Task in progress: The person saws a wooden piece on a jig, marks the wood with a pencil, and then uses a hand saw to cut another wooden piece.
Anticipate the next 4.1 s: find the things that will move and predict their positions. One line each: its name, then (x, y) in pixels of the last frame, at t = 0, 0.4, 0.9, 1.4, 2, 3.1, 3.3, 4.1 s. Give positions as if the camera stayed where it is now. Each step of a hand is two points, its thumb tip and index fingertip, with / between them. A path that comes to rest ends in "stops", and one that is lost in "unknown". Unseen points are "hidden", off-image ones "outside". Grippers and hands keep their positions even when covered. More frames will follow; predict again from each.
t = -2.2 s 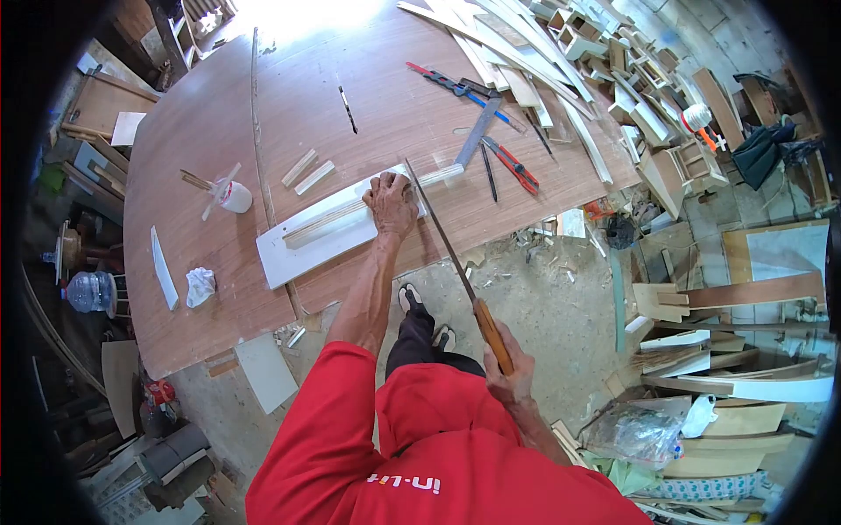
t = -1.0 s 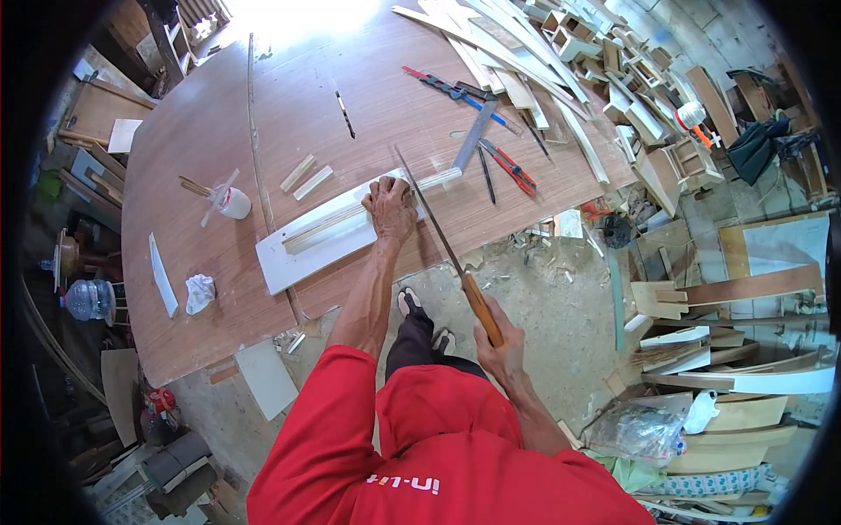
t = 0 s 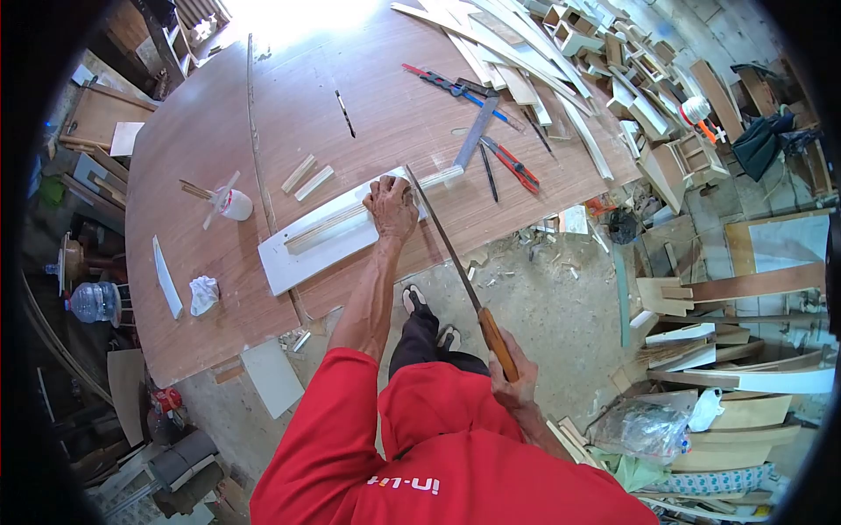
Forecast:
hand saw with wooden handle: (468, 283) (465, 278) (453, 254) (462, 274) (452, 251) (461, 270) (459, 267) (454, 255)
right hand: (490, 348)/(502, 319) (489, 346)/(497, 316) (482, 327)/(491, 296) (488, 343)/(495, 316) (482, 327)/(490, 297) (487, 341)/(497, 311) (483, 337)/(493, 307) (483, 329)/(491, 299)

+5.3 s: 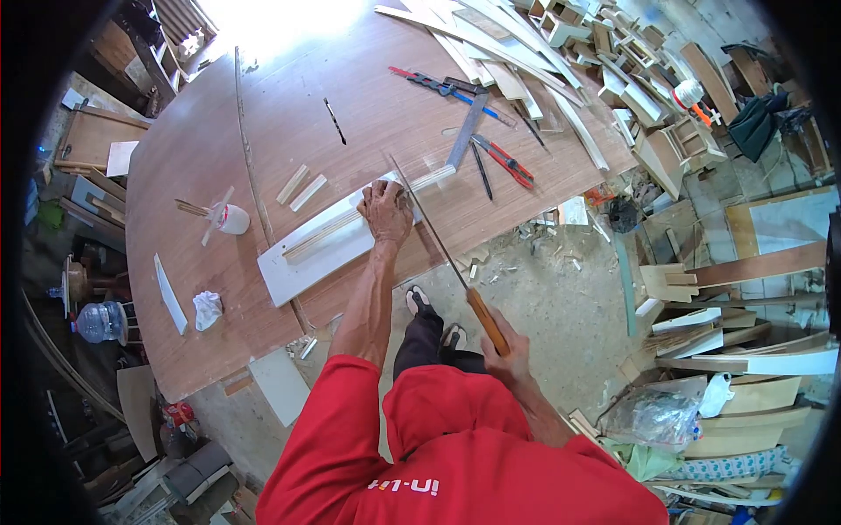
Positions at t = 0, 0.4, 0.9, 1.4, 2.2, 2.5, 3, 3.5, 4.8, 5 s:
hand saw with wooden handle: (453, 266) (459, 271) (467, 282) (453, 261) (448, 257) (462, 275) (449, 254) (447, 251) (461, 273) (453, 257)
right hand: (483, 336)/(489, 307) (490, 341)/(496, 313) (496, 351)/(503, 322) (487, 332)/(491, 302) (482, 327)/(487, 297) (492, 341)/(498, 314) (481, 323)/(486, 293) (481, 325)/(485, 295) (490, 339)/(496, 309) (486, 327)/(492, 298)

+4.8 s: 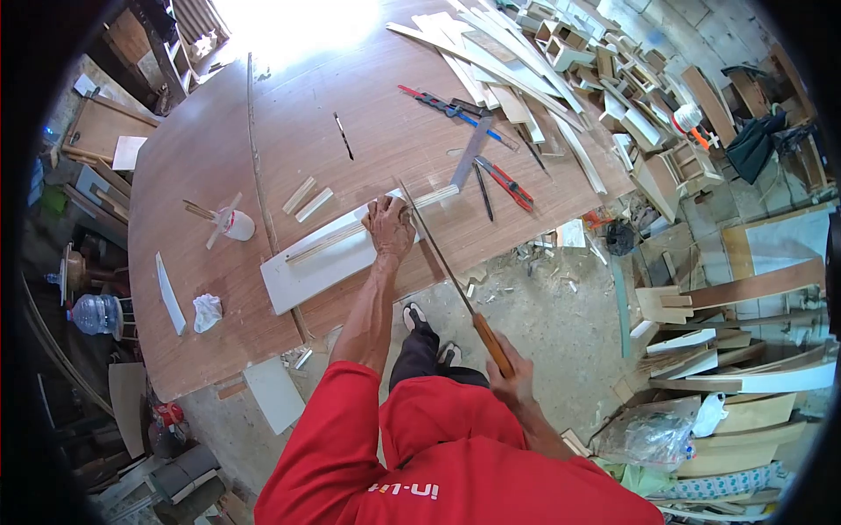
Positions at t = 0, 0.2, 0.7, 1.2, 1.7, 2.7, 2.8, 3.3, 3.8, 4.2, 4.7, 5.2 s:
hand saw with wooden handle: (460, 290) (453, 274) (442, 259) (445, 262) (455, 281) (465, 299) (446, 271) (442, 260) (446, 266) (444, 263) (449, 269) (455, 280)
right hand: (486, 355)/(493, 326) (483, 344)/(489, 316) (475, 330)/(481, 301) (475, 333)/(482, 303) (484, 350)/(491, 321) (488, 361)/(495, 335) (478, 339)/(484, 313) (473, 328)/(480, 298) (478, 335)/(483, 308) (477, 330)/(483, 303) (480, 336)/(486, 309) (486, 347)/(491, 320)

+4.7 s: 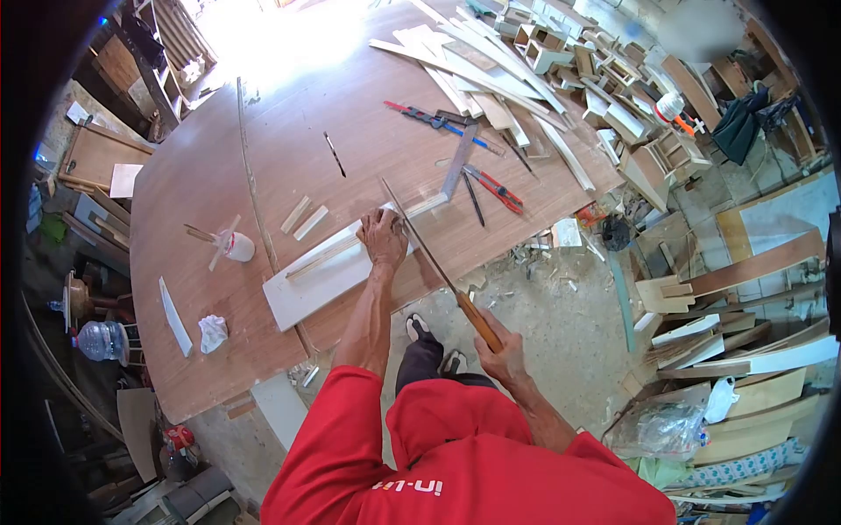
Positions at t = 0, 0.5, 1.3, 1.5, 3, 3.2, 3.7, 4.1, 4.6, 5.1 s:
hand saw with wooden handle: (444, 276) (450, 286) (465, 250) (466, 237) (412, 181) stops
short wooden piece: hidden hidden (424, 204) (423, 203) (359, 177) (370, 177) (386, 212) (388, 238) stops
red utility knife: (497, 190) (497, 190) (497, 190) (497, 190) (497, 190) (497, 190) (489, 184) (485, 188) (418, 246) (412, 249)
left hand: (399, 226)/(397, 220) (398, 224)/(397, 218) (401, 226)/(389, 211) (409, 220)/(392, 201) (365, 181)/(360, 169) (375, 183)/(375, 172) (389, 220)/(384, 205) (391, 247)/(388, 235) (392, 249)/(386, 238) (391, 250)/(387, 243)
right hand: (479, 338)/(482, 312) (485, 349)/(489, 322) (487, 313)/(496, 284) (484, 292)/(491, 261) (420, 238)/(417, 207) (417, 213)/(418, 199) (497, 199)/(510, 184) (485, 205)/(496, 202) (421, 255)/(432, 256) (419, 266)/(429, 263)

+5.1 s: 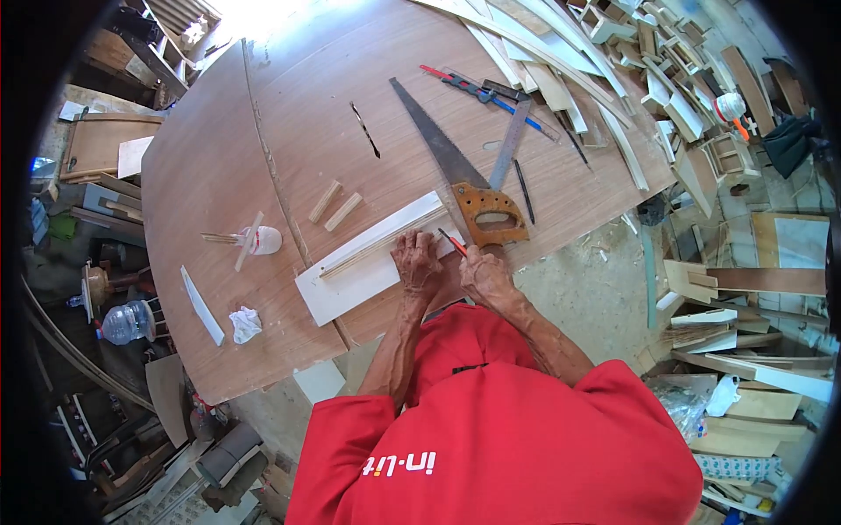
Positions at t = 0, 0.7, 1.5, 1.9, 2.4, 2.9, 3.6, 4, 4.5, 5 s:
short wooden piece: (431, 236) (400, 188) (390, 184) stops
red utility knife: (457, 245) (524, 191) (558, 178) stops
left hand: (434, 245)/(429, 238) (404, 196)/(403, 186) (416, 227)/(414, 218) (411, 227)/(410, 221) (409, 236)/(409, 223) (351, 217)/(340, 206) (351, 212)/(345, 198) (343, 208)/(341, 196) (327, 199)/(321, 192) (320, 193)/(328, 188)
right hand: (464, 265)/(474, 261) (528, 204)/(530, 204) (486, 195)/(484, 190) (437, 205)/(437, 205) (452, 201)/(452, 201) (437, 197)/(436, 189) (498, 217)/(497, 209) (501, 218)/(500, 213) unknown

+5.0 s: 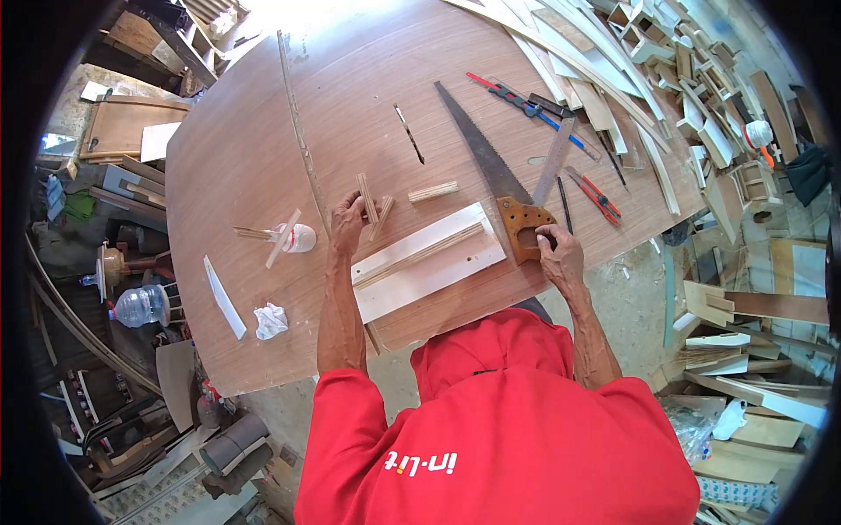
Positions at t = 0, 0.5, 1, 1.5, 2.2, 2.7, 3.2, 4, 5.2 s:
hand saw with wooden handle: (497, 176) (498, 178) (523, 211) (540, 287) (537, 303) (539, 313) (541, 314) (547, 316) (553, 324)
short wooden piece: (368, 198) (454, 225) (483, 240) (493, 241) (489, 237) stops
left hand: (361, 194)/(368, 190) (457, 235)/(450, 220) (489, 256)/(490, 233) (487, 251)/(492, 230) (494, 235)/(488, 230) stops
right hand: (542, 237)/(541, 232) (533, 265)/(532, 242) (542, 269)/(547, 278) (567, 343)/(566, 357) (562, 364)/(563, 342) (557, 379)/(564, 358) (558, 380)/(564, 359) (570, 376)/(573, 355) (577, 372)/(577, 355)

